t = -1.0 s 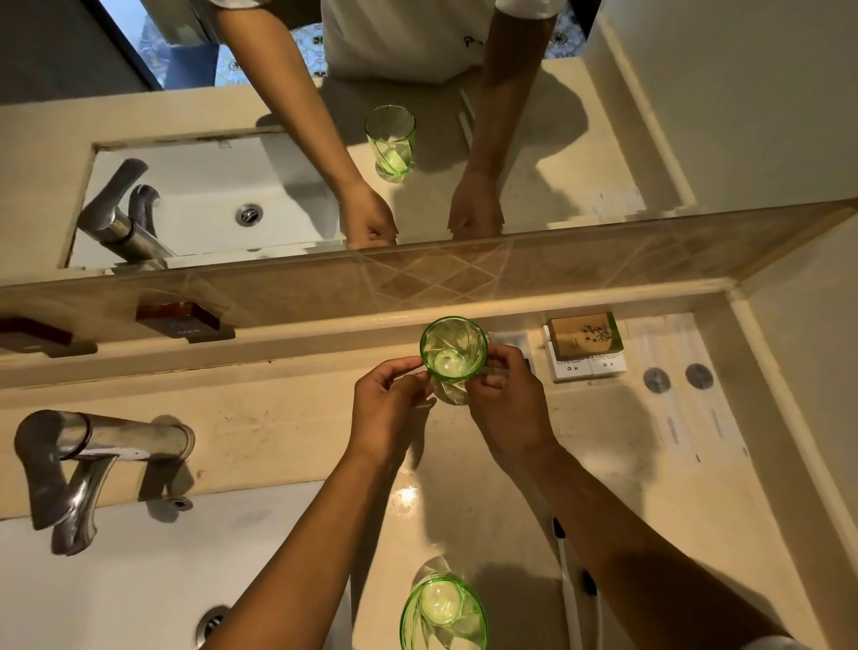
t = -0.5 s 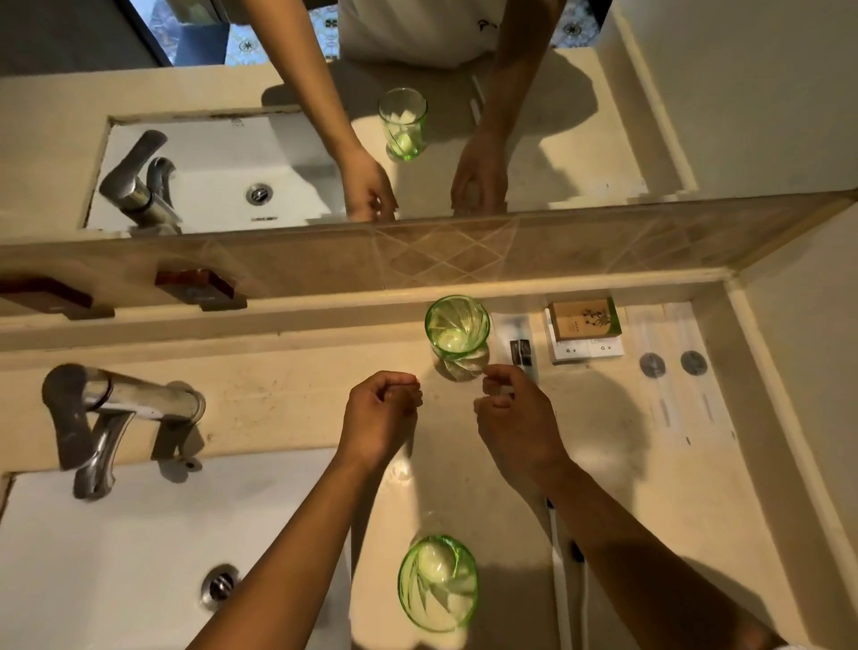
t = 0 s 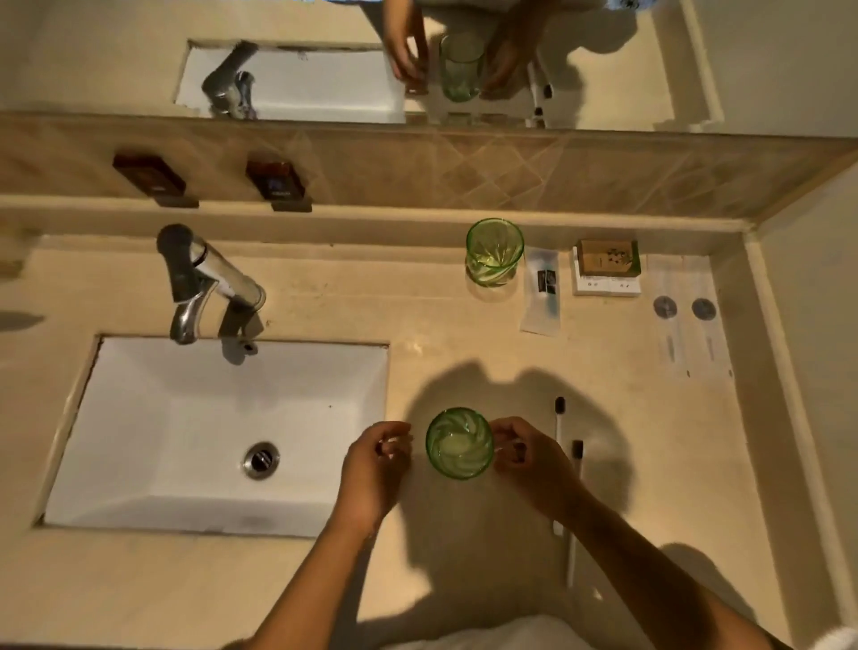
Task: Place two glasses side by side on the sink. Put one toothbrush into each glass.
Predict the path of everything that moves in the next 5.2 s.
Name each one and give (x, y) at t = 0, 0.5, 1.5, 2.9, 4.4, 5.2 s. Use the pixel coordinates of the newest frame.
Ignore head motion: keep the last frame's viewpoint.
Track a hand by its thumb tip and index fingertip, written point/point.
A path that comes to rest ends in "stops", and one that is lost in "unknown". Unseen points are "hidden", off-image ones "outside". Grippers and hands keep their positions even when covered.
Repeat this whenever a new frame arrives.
green glass: (459, 442) (455, 425) (421, 272) (422, 247) stops
white toothbrush with black bristles: (559, 462) (559, 462) (559, 462) (559, 462) (559, 236) (517, 226)
left hand: (393, 452)/(408, 438) (415, 449)/(427, 425) (393, 282)/(400, 262) (423, 372)/(428, 343) (437, 367)/(429, 335) (435, 364)/(429, 335)
right hand: (498, 460)/(487, 432) (464, 465)/(482, 432) (431, 307)/(443, 278) (483, 359)/(477, 344) (565, 233)/(561, 237) (520, 219)/(519, 228)

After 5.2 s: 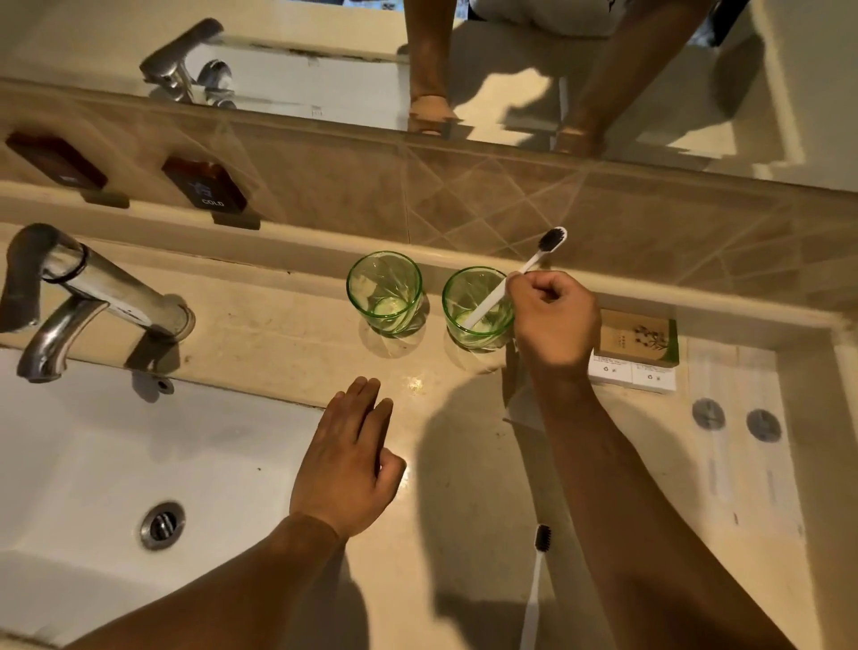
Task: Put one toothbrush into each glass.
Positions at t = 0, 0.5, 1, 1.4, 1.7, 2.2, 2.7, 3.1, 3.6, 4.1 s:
white toothbrush with black bristles: (534, 603) (534, 603) (534, 603) (534, 603) (509, 597) (446, 289) (417, 263) (415, 263) (421, 265) (427, 266)
right hand: (515, 275)/(513, 286) (518, 273)/(520, 287) (542, 464)/(537, 473) (526, 604)/(543, 621) (496, 562)/(505, 576) (449, 280)/(444, 290) (414, 253)/(414, 269) (412, 251)/(409, 277) (415, 256)/(412, 277) (421, 259)/(421, 284)

